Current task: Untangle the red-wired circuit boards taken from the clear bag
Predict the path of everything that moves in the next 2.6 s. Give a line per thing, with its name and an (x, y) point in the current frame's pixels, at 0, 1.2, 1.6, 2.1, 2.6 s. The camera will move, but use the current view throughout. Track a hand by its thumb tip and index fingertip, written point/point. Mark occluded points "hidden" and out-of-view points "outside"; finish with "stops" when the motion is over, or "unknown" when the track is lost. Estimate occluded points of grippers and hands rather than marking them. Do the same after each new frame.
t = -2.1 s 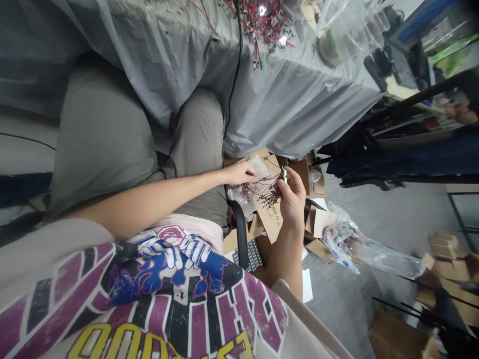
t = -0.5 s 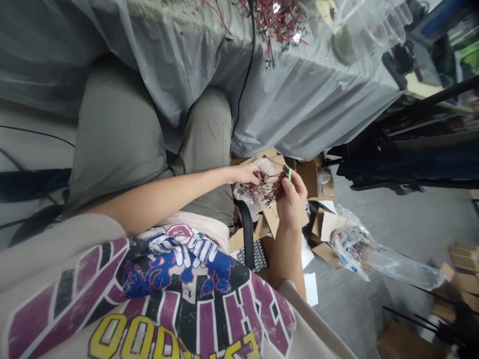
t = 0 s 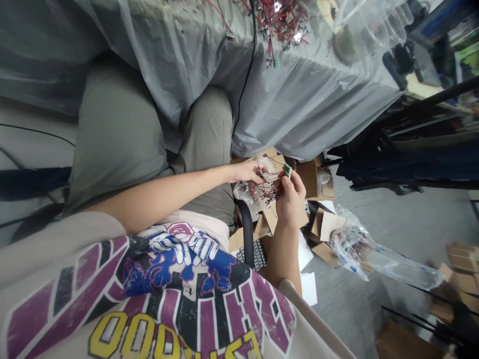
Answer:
red-wired green circuit board bundle: (277, 182) (276, 182) (282, 178) (256, 163) (253, 164)
clear plastic bag: (254, 185) (241, 189) (239, 189) (237, 189) hidden
left hand: (265, 184)/(268, 178) (271, 177)/(267, 174) (277, 181)/(279, 166) (266, 162)/(264, 167) (264, 160)/(261, 165)
right hand: (282, 177)/(284, 170) (281, 175)/(282, 169) (284, 171)/(284, 164) (269, 171)/(270, 168) unknown

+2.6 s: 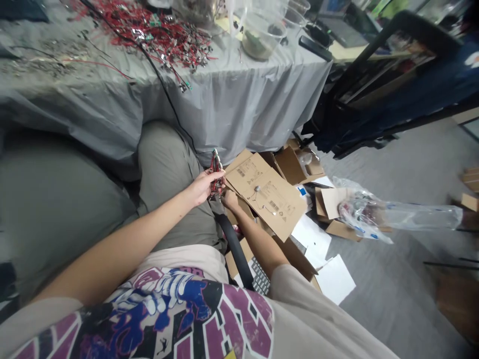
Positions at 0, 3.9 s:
red-wired green circuit board bundle: (216, 177) (210, 185)
left hand: (225, 170)/(225, 175) (216, 196)/(213, 201)

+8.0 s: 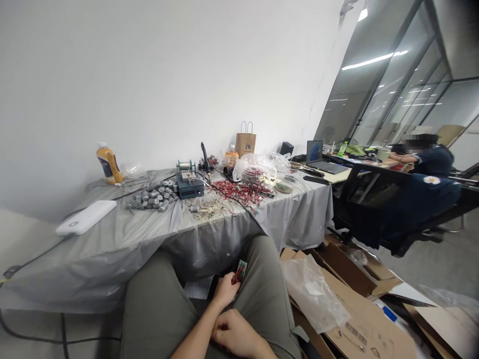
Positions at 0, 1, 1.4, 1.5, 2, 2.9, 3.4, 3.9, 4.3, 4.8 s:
red-wired green circuit board bundle: hidden (239, 291) (238, 291) (239, 292) (238, 289) (236, 291) (235, 292) (236, 295) (236, 301) (238, 315)
right hand: (216, 338)/(216, 345) (246, 289)/(240, 289) (246, 289)/(240, 286) (246, 288)/(241, 284) (245, 289)/(240, 286) (243, 292)/(239, 294) (245, 290)/(239, 290) (244, 284)/(242, 293) (251, 284)/(247, 277) (251, 301)/(249, 303)

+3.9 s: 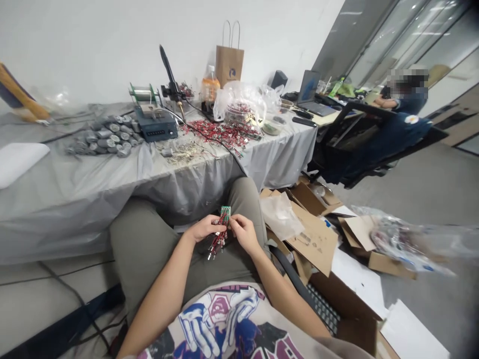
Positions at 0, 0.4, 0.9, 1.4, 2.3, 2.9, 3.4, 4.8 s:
red-wired green circuit board bundle: (222, 226) (223, 231) (225, 241) (219, 246) (228, 263) (232, 278) (239, 267) (240, 265)
left hand: (227, 227)/(227, 230) (229, 232)/(229, 236) (233, 238)/(235, 244) (230, 244)/(225, 250) (233, 270)/(230, 277) (230, 282)/(229, 293) (242, 264)/(237, 275) (234, 248)/(237, 250)
right hand: (230, 219)/(228, 225) (236, 218)/(232, 213) (237, 231)/(235, 232) (229, 232)/(233, 240) (235, 256)/(247, 266) (235, 270)/(244, 280) (241, 261)/(245, 264) (257, 276)/(269, 282)

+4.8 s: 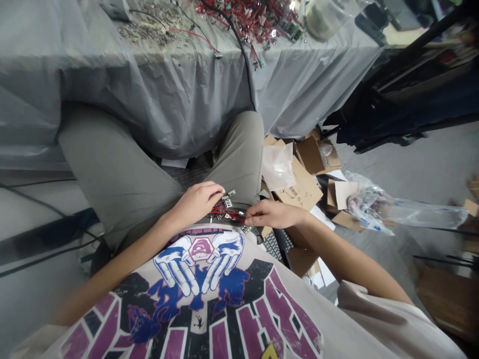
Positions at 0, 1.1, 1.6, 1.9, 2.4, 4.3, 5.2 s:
left hand: (223, 193)/(226, 195) (225, 225)/(222, 221) (226, 226)/(224, 224) (226, 227)/(226, 222) (227, 222)/(224, 215) (232, 219)/(229, 219) (228, 221)/(229, 222)
right hand: (243, 224)/(254, 229) (229, 217)/(236, 227) (228, 220)/(234, 217) (226, 221)/(235, 228) (230, 219)/(239, 229) (229, 218)/(237, 226) (232, 222)/(237, 228)

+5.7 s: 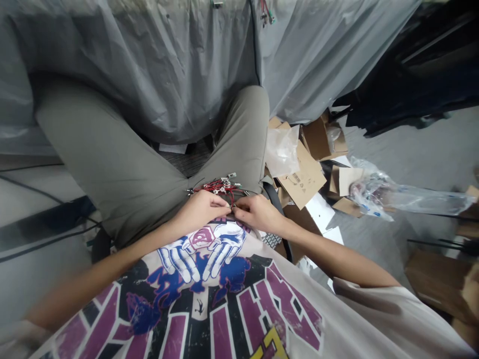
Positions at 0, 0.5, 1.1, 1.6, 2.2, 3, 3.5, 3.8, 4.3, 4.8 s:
left hand: (230, 211)/(229, 216) (227, 204)/(226, 211) (240, 192)/(237, 201) (232, 199)/(235, 205) (235, 201)/(233, 201) (234, 205)/(234, 207) (231, 202)/(234, 201) (231, 204)/(234, 207) (232, 205)/(232, 211) (231, 201)/(232, 204)
right hand: (235, 210)/(243, 217) (240, 187)/(239, 176) (234, 202)/(230, 195) (242, 187)/(238, 181) (234, 195)/(233, 198) (238, 197)/(235, 201) (234, 205)/(237, 211) (233, 204)/(239, 215) (234, 205)/(238, 211) (232, 203)/(236, 207)

